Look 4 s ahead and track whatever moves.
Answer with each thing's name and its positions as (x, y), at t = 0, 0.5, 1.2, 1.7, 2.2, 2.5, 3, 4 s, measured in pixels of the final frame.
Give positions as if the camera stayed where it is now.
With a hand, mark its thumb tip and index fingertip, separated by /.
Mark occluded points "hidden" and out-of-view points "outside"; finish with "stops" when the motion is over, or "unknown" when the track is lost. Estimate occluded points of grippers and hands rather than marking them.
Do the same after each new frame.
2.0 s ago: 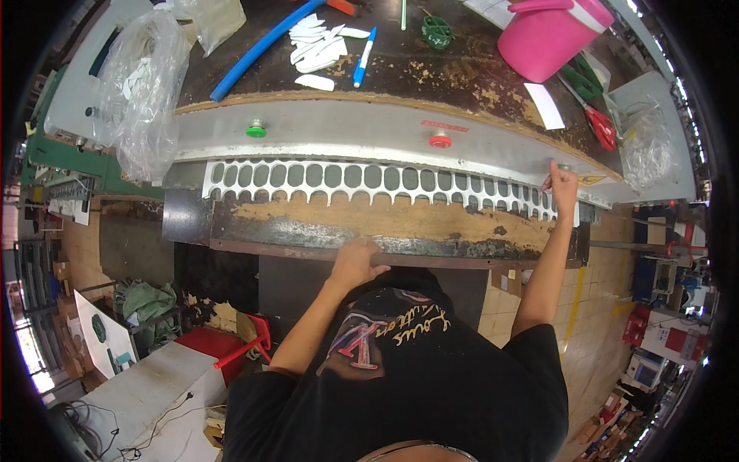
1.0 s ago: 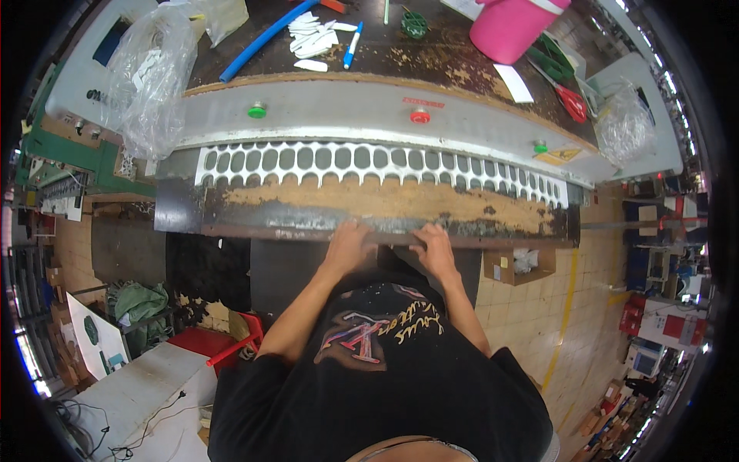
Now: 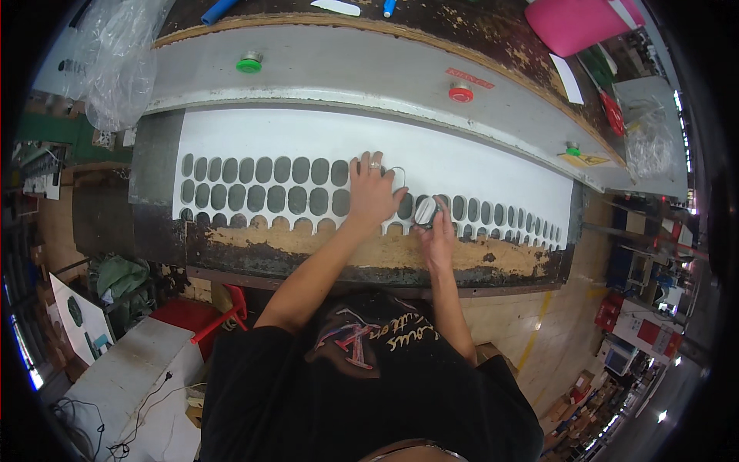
green oval cutting die: (428, 211) (425, 240) (419, 237) (419, 231) (394, 223) (387, 232) (386, 225) (442, 184)
bunch of white cut pieces: (396, 178) (398, 172) (398, 172) (396, 178) (370, 205) (359, 207) (313, 202) hidden
left hand: (403, 188)/(391, 173) (399, 180)/(390, 170) (400, 179)/(396, 166) (401, 180)/(398, 171) (377, 194)/(384, 195) (364, 193)/(374, 194) (298, 173)/(311, 175) (320, 123)/(318, 115)
right hand: (440, 211)/(434, 196) (434, 235)/(432, 220) (421, 233)/(422, 230) (421, 230)/(419, 222) (386, 229)/(387, 214) (384, 235)/(387, 218) (398, 222)/(392, 210) (426, 195)/(443, 180)

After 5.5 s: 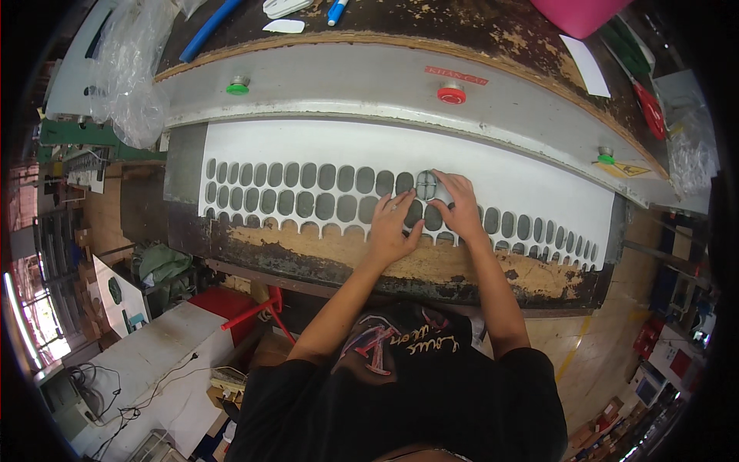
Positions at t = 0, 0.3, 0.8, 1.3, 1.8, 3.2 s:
green oval cutting die: (427, 185) (435, 181) (435, 181) (435, 181) (435, 181) (452, 234)
white sheet with oval holes: (398, 179) (396, 187) (409, 195) (411, 197) (411, 183) (409, 180)
worn sliding cutting board: (394, 255) (388, 247) (396, 227) (397, 218) (394, 226) (397, 255)
left hand: (421, 220)/(413, 191) (412, 260)/(410, 238) (410, 301)/(406, 284) (412, 296)/(408, 278) (409, 297)/(408, 281) (420, 196)/(413, 180)
right hand: (432, 202)/(435, 170) (453, 215)/(467, 192) (599, 196)/(591, 215) (442, 305)/(452, 286) (447, 303)/(455, 289) (450, 236)/(455, 214)

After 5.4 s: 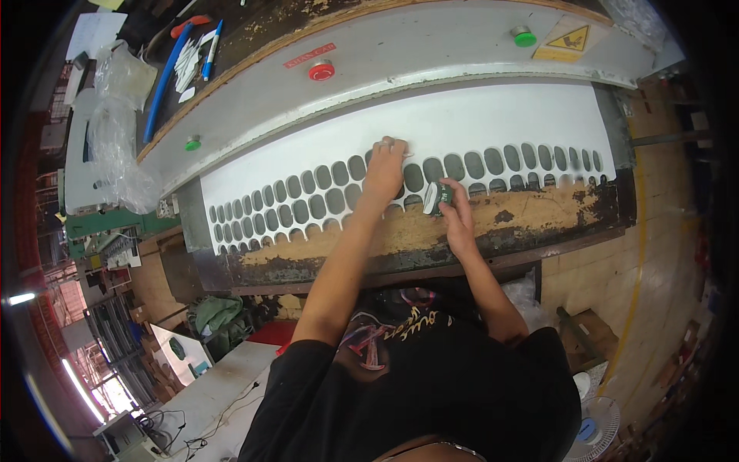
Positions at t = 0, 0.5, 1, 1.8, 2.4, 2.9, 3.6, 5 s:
green oval cutting die: (438, 198) (417, 183) (371, 192) (264, 211) (262, 224) (273, 225) (337, 232) (393, 144)
bunch of white cut pieces: (403, 150) (403, 180) (361, 183) (269, 197) (258, 202) (236, 198) hidden hidden
left hand: (400, 158)/(402, 147) (403, 184)/(412, 169) (361, 184)/(370, 180) (258, 187)/(271, 185) (253, 199)/(269, 199) (229, 187)/(240, 186) (108, 127)/(97, 119) (414, 188)/(386, 151)
right hand: (440, 203)/(441, 180) (417, 198)/(417, 184) (376, 204)/(374, 190) (287, 217)/(294, 203) (284, 232)/(293, 211) (296, 232)/(310, 208) (359, 230)/(371, 218) (413, 157)/(403, 128)

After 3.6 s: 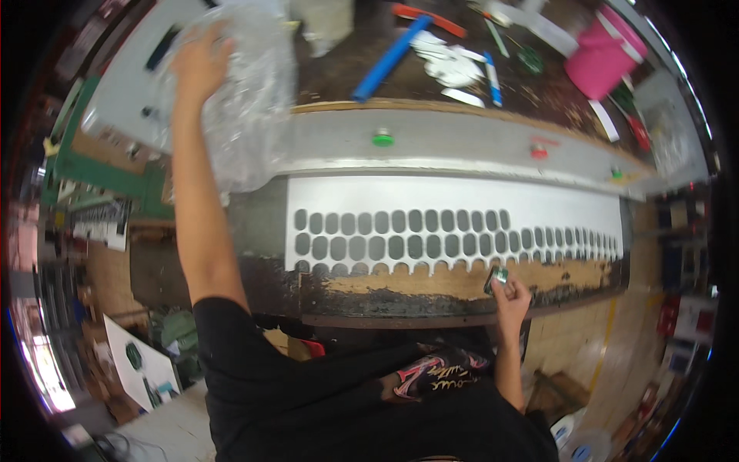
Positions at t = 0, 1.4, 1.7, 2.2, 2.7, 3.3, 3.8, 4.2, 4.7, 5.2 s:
green oval cutting die: (497, 280) (518, 218) (517, 216) (521, 206) (521, 206) (521, 206) (521, 206) (526, 227) (537, 260) (536, 267)
white sheet with oval holes: (493, 222) (493, 222) (493, 222) (488, 215) (491, 200) (487, 228) stops
worn sliding cutting board: (487, 282) (487, 282) (487, 282) (492, 269) (488, 239) (494, 237) (486, 290) stops
left hand: (232, 42)/(221, 21) (516, 255)/(505, 222) (515, 255)/(504, 222) (516, 257)/(511, 231) (500, 287)/(497, 271) (494, 289)/(500, 267) (507, 259)/(504, 241) (497, 242)/(497, 226) (516, 237)/(506, 221) (513, 228)/(504, 219)
right hand: (494, 281)/(501, 273) (513, 231)/(515, 207) (514, 229)/(515, 205) (530, 218)/(534, 195) (573, 197)/(574, 204) (539, 282)/(542, 268) (535, 263)/(537, 253) (517, 234)/(520, 220) (542, 259)/(534, 247) (541, 263)/(529, 252)

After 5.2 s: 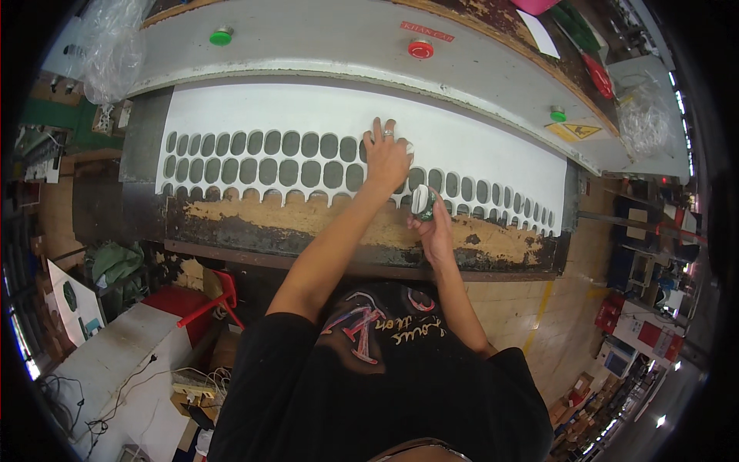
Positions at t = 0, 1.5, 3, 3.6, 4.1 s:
green oval cutting die: (424, 203) (459, 207) (457, 209) (425, 200) (403, 189)
bunch of white cut pieces: (408, 149) (386, 145) (409, 187) (396, 191) (368, 178)
left hand: (410, 156)/(400, 144) (386, 159)/(383, 141) (414, 185)/(416, 174) (400, 183)/(408, 184) (380, 168)/(388, 170)
right hand: (436, 201)/(424, 186) (456, 206)/(448, 191) (448, 208)/(446, 196) (405, 212)/(413, 199) (385, 204)/(387, 183)

